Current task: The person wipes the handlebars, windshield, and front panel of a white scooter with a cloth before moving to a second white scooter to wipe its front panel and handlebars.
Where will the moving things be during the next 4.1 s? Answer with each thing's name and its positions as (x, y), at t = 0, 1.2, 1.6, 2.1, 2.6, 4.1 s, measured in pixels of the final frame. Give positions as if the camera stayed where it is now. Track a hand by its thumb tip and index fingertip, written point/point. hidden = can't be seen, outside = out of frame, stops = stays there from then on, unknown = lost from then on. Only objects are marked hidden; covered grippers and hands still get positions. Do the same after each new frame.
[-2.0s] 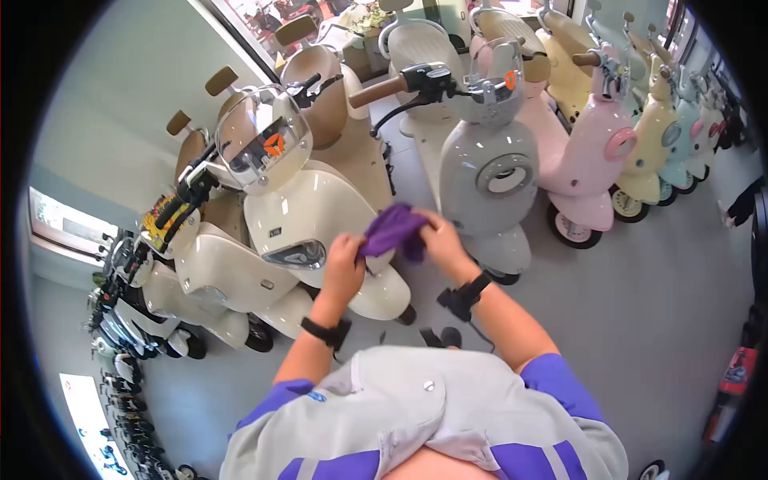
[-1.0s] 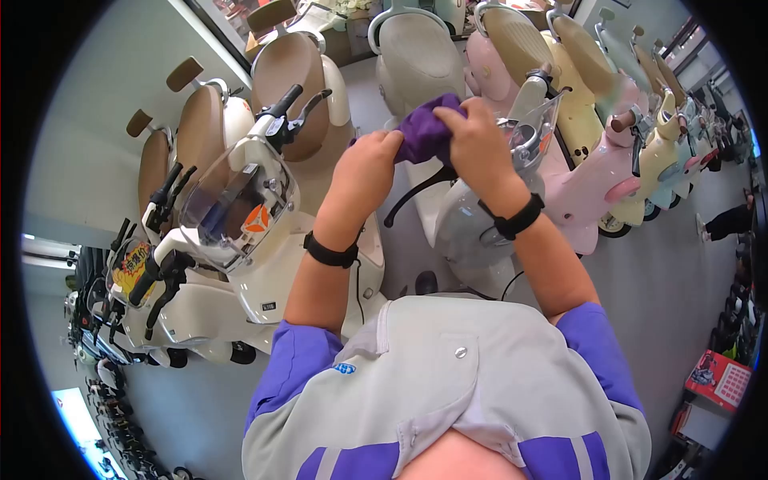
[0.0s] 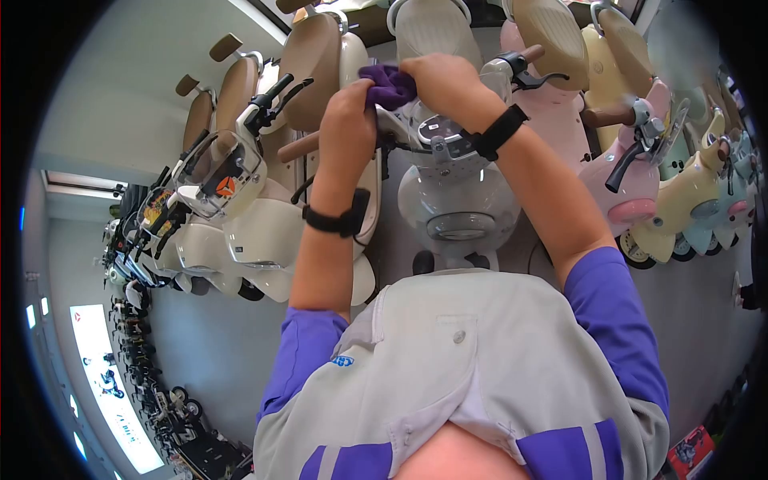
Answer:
purple cleaning cloth: (388, 86) (497, 140) (458, 195) (507, 199) (464, 195) (494, 191)
left hand: (363, 101)/(370, 80) (495, 175)/(505, 166) (425, 210)/(433, 193) (506, 213)/(512, 208) (441, 216)/(448, 203) (491, 211)/(492, 187)
right hand: (423, 82)/(405, 75) (514, 144)/(514, 128) (473, 209)/(464, 197) (521, 214)/(522, 199) (492, 203)/(482, 188) (512, 189)/(509, 174)

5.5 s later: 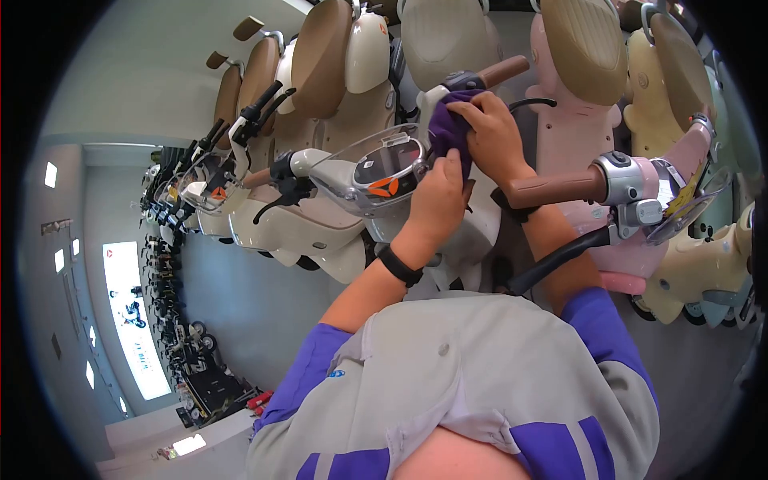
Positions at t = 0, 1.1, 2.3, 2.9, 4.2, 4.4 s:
purple cleaning cloth: (450, 128) (434, 223) (378, 247) (467, 241) (378, 228) (388, 233)
left hand: (467, 182)/(455, 153) (433, 246)/(439, 226) (369, 259)/(373, 246) (470, 268)/(473, 254) (371, 237)/(365, 228) (383, 242)/(375, 234)
right hand: (472, 122)/(453, 108) (469, 220)/(461, 201) (396, 255)/(384, 240) (493, 252)/(495, 237) (401, 269)/(396, 258) (408, 273)/(405, 263)

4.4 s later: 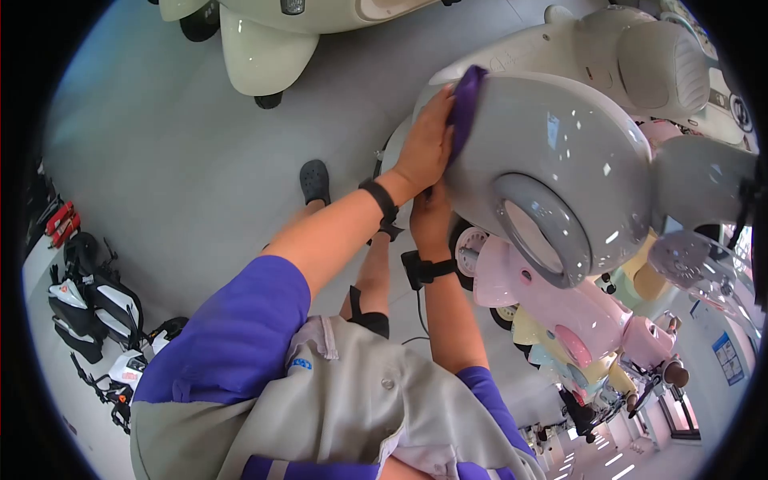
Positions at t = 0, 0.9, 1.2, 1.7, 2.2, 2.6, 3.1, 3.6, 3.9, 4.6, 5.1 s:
purple cleaning cloth: (462, 110) (465, 233) (449, 222) (438, 209) (421, 216) (386, 207) (464, 180) (565, 258) (452, 153) hidden hidden
left hand: (452, 123)/(450, 95) (438, 213)/(438, 201) (429, 210)/(435, 201) (434, 208)/(432, 187) (409, 214)/(418, 204) (371, 197)/(366, 193) (467, 184)/(467, 165) (439, 212)/(446, 87) (410, 119)/(440, 110) unknown
right hand: (421, 187)/(426, 166) (486, 267)/(493, 257) (455, 237)/(463, 228) (445, 218)/(455, 213) (421, 233)/(431, 226) (389, 229)/(386, 219) (449, 232)/(460, 219) (637, 349)/(660, 333) (527, 162)/(529, 138) unknown

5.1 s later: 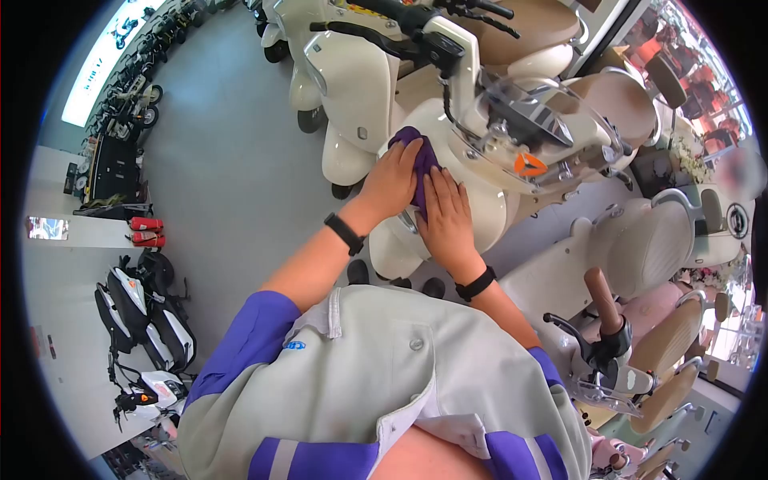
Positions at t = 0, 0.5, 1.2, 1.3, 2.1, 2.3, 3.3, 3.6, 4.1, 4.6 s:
purple cleaning cloth: (419, 163) (400, 138) (424, 175) (428, 165) (342, 109) (298, 72) (296, 42) (326, 44) (328, 38) (325, 30)
left hand: (413, 173)/(419, 140) (398, 148)/(407, 127) (413, 178)/(418, 154) (421, 176)/(431, 150) (328, 73)/(339, 69) (304, 74)/(313, 59) (290, 33)/(293, 18) (329, 48)/(336, 28) (326, 44)/(331, 26) (327, 32)/(338, 14)
right hand: (422, 214)/(427, 177) (401, 175)/(406, 141) (434, 236)/(436, 204) (423, 217)/(428, 188) (368, 138)/(372, 124) (303, 93)/(309, 76) (328, 35)/(332, 27) (329, 63)/(336, 39) (318, 57)/(326, 35) (317, 48)/(332, 26)

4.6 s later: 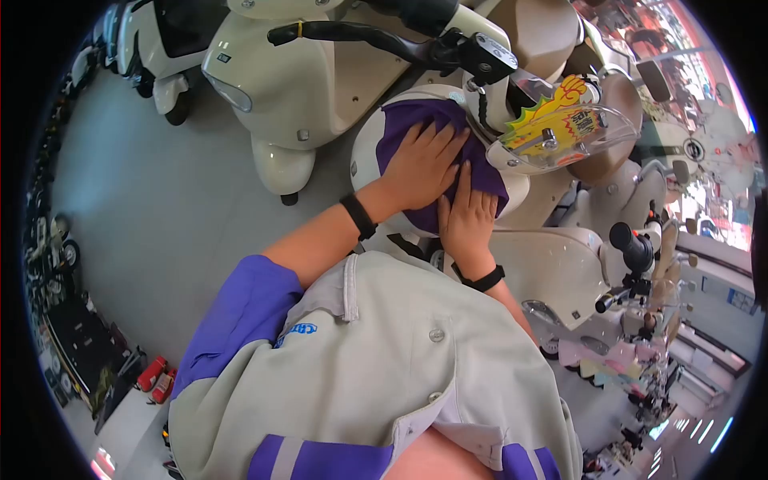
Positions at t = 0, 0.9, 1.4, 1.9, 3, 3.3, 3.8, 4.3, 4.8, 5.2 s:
purple cleaning cloth: (444, 162) (442, 172) (454, 173) (425, 126) (397, 118) (371, 130) (431, 127) (383, 117) (398, 124) (467, 176)
left hand: (454, 170)/(463, 131) (442, 174)/(438, 133) (457, 185)/(469, 146) (422, 106)/(431, 84) (407, 126)/(414, 103) (371, 129)/(373, 118) (445, 177)/(461, 143) (388, 123)/(385, 103) (396, 154)/(396, 120) (456, 203)/(475, 185)
right hand: (441, 199)/(468, 164) (442, 200)/(455, 171) (445, 207)/(466, 176) (400, 136)/(425, 99) (386, 147)/(399, 110) (363, 142)/(362, 122) (434, 206)/(468, 166) (360, 155)/(375, 116) (376, 183)/(393, 138) (457, 215)/(492, 198)

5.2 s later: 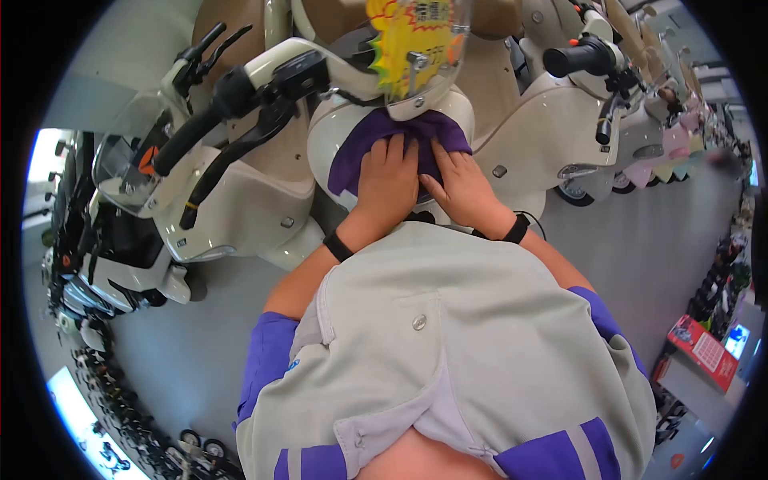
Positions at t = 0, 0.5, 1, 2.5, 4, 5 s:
purple cleaning cloth: (401, 144) (447, 118) (447, 113) (469, 140) (443, 137) (453, 151)
left hand: (415, 171)/(413, 144) (470, 144)/(481, 114) (422, 165)/(427, 147) (476, 146)/(479, 140) (411, 167)/(408, 149) (435, 185)/(433, 169)
right hand: (425, 178)/(436, 138) (468, 110)/(470, 95) (438, 142)/(443, 117) (465, 136)/(464, 123) (447, 157)/(450, 139) (468, 170)/(457, 148)

